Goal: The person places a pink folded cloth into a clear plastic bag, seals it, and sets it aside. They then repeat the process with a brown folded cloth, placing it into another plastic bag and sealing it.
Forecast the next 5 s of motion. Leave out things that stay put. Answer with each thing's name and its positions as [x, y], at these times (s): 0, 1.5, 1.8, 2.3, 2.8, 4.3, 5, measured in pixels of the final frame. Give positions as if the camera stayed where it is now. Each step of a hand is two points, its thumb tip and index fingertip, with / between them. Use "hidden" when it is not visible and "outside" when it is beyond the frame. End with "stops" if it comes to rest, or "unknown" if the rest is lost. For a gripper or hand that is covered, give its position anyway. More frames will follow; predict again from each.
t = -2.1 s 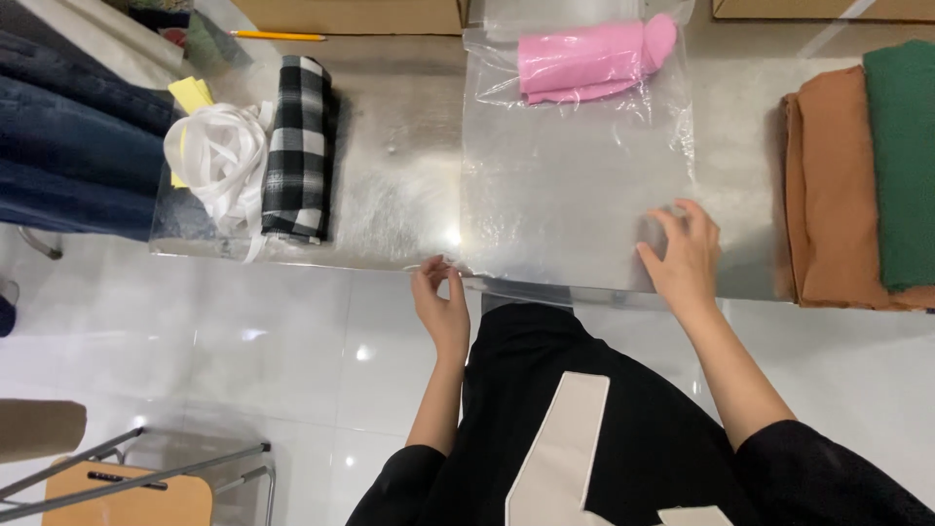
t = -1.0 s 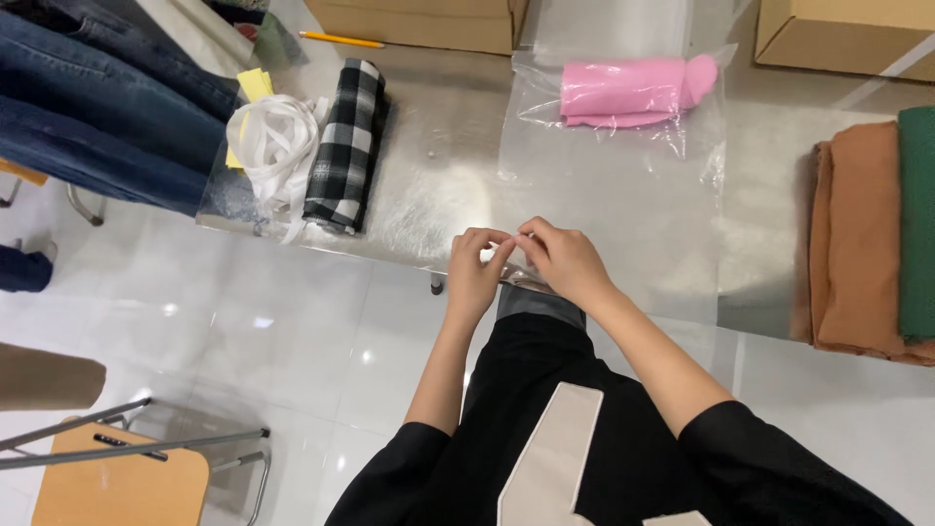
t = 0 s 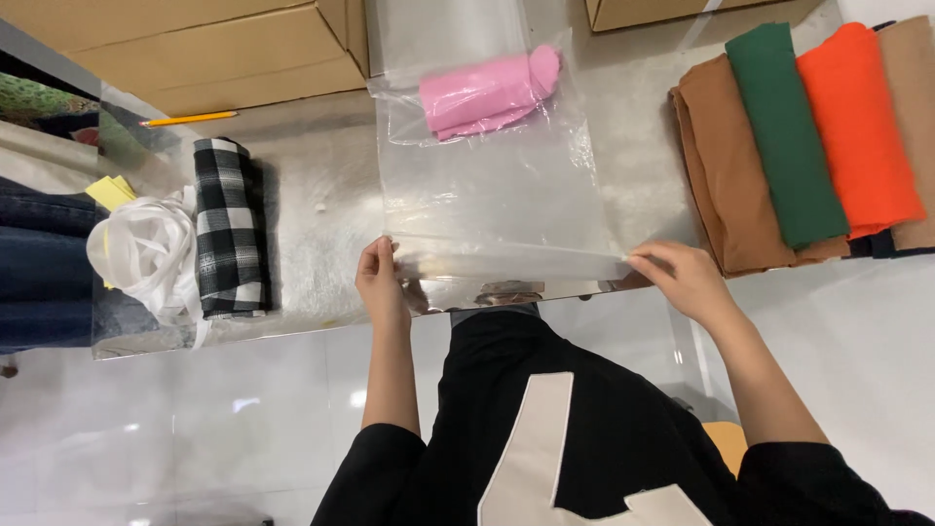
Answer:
clear plastic bag with pink cloth: [494, 164] [497, 105] [500, 115] [506, 184] [508, 196] [512, 204] [511, 203]
left hand: [383, 239]/[393, 243] [336, 61]/[344, 64] [345, 111]/[353, 118] [410, 249]/[409, 261] [406, 266]/[410, 276] [524, 244]/[515, 206] [506, 244]/[510, 210]
right hand: [630, 255]/[627, 259] [642, 6]/[634, 17] [652, 81]/[648, 83] [620, 209]/[628, 213] [621, 228]/[624, 228] [546, 230]/[546, 187] [501, 246]/[496, 218]

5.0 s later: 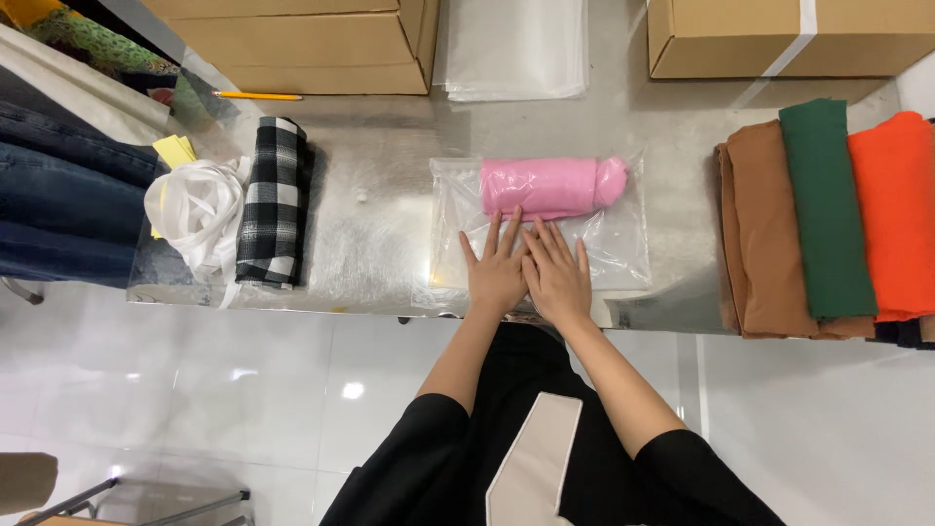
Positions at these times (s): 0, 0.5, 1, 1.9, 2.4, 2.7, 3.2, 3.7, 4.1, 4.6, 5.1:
left hand: [529, 257]/[539, 225] [529, 251]/[509, 216] [524, 247]/[483, 216] [494, 256]/[472, 223] [496, 255]/[465, 224] [495, 254]/[466, 225] [493, 257]/[465, 226] [489, 255]/[463, 225] [482, 256]/[463, 226] stops
right hand: [524, 258]/[523, 230] [534, 253]/[532, 228] [538, 257]/[540, 230] [511, 273]/[510, 245] [501, 276]/[498, 245] [540, 266]/[550, 237] [608, 259]/[627, 228] [526, 259]/[523, 226] [486, 277]/[483, 245] [544, 265]/[546, 236] [586, 258]/[591, 230]

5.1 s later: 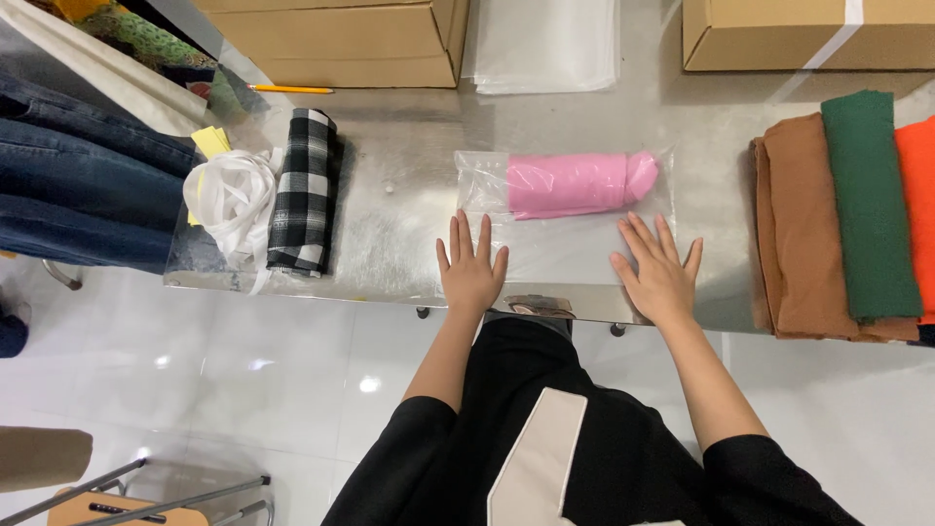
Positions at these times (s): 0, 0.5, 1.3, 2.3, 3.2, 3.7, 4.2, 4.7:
left hand: [507, 249]/[487, 220] [505, 249]/[476, 220] [502, 251]/[468, 219] [500, 251]/[467, 219] [499, 251]/[467, 221] stops
right hand: [614, 252]/[620, 224] [656, 243]/[674, 217] [536, 253]/[533, 228] [587, 262]/[587, 222] [655, 259]/[670, 228] [500, 265]/[488, 233] [617, 262]/[626, 232] [552, 256]/[551, 216]

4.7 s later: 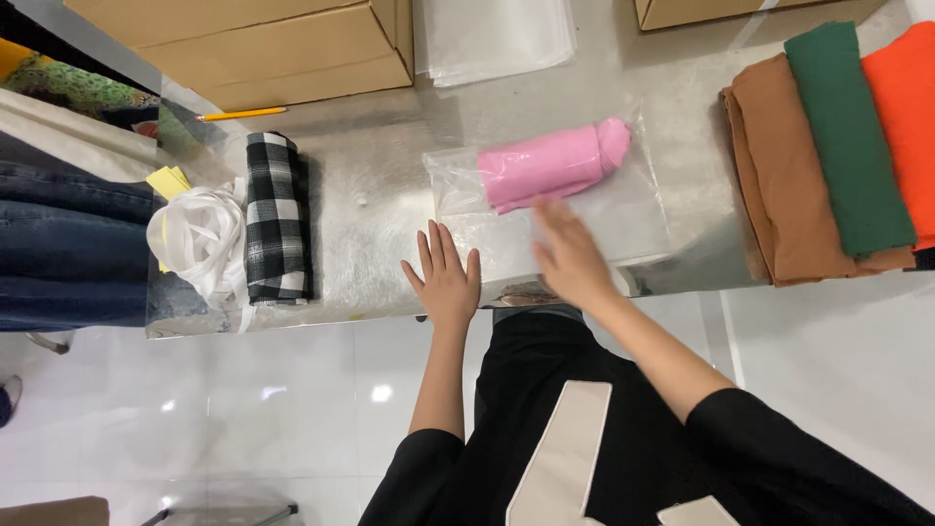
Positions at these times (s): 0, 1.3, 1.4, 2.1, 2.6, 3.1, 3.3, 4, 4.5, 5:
right hand: [537, 243]/[530, 203] [478, 261]/[464, 231] [492, 264]/[471, 237] [638, 217]/[645, 189] [477, 262]/[472, 224] [556, 240]/[551, 212] [596, 231]/[593, 201] [564, 212]/[561, 184] [512, 250]/[499, 227] [621, 223]/[618, 192]

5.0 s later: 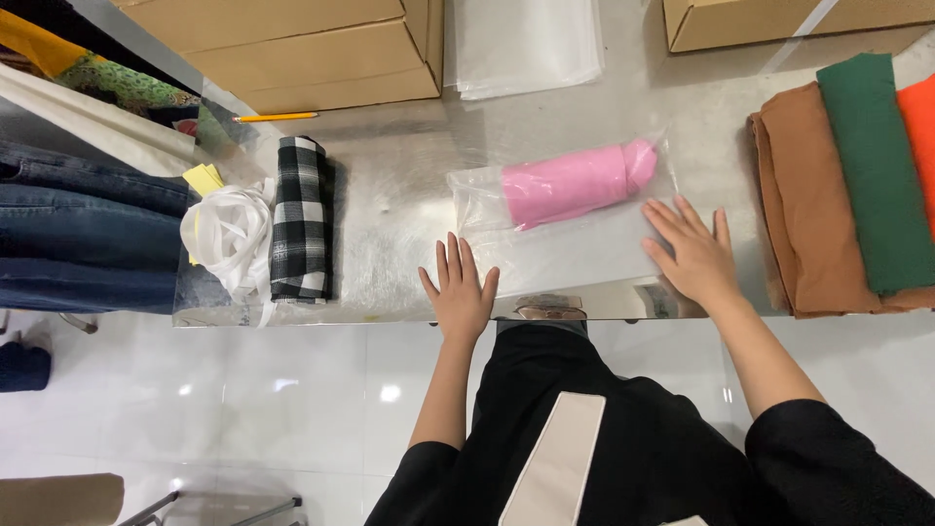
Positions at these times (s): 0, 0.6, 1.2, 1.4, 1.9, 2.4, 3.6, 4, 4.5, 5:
clear plastic bag with pink cloth: [567, 216] [565, 216] [566, 215] [566, 217] [568, 217] [567, 218] [567, 240] [568, 242] [570, 241] [575, 220]
left hand: [496, 268]/[463, 240] [496, 269]/[463, 241] [490, 269]/[465, 241] [491, 275]/[460, 239] [467, 277]/[460, 277] [470, 279]/[466, 291] [470, 257]/[461, 259] [468, 255]/[463, 257] [462, 250]/[460, 254] [453, 228]/[457, 231]
right hand: [644, 241]/[642, 209] [682, 222]/[696, 193] [675, 237]/[686, 209] [669, 241]/[684, 211] [669, 240]/[687, 227] [680, 244]/[690, 251] [667, 243]/[679, 236] [672, 242]/[678, 243] [673, 239]/[677, 243] [697, 213]/[693, 221]

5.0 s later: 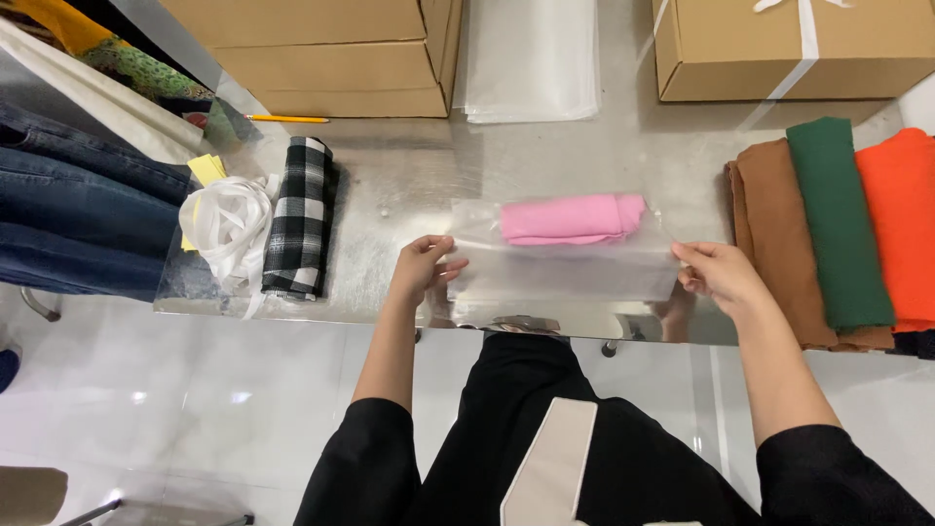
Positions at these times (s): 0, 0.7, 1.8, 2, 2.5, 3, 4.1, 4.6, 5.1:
clear plastic bag with pink cloth: [564, 243] [561, 240] [554, 262] [552, 262] [550, 261] [550, 261] [654, 208] [703, 190] [698, 189]
left hand: [449, 239]/[452, 243] [457, 248]/[456, 251] [446, 278]/[443, 284] [441, 278]/[434, 284] [449, 267]/[448, 271] [443, 269]/[441, 272] [483, 244]/[463, 227] [482, 224]/[459, 203] [478, 220]/[460, 195]
right hand: [676, 247]/[672, 255] [657, 275]/[652, 277] [661, 298]/[661, 300] [655, 294]/[660, 302] [569, 260]/[589, 216] [560, 269]/[588, 234] [657, 247]/[691, 212] [664, 219]/[689, 177] [565, 143]/[575, 113]

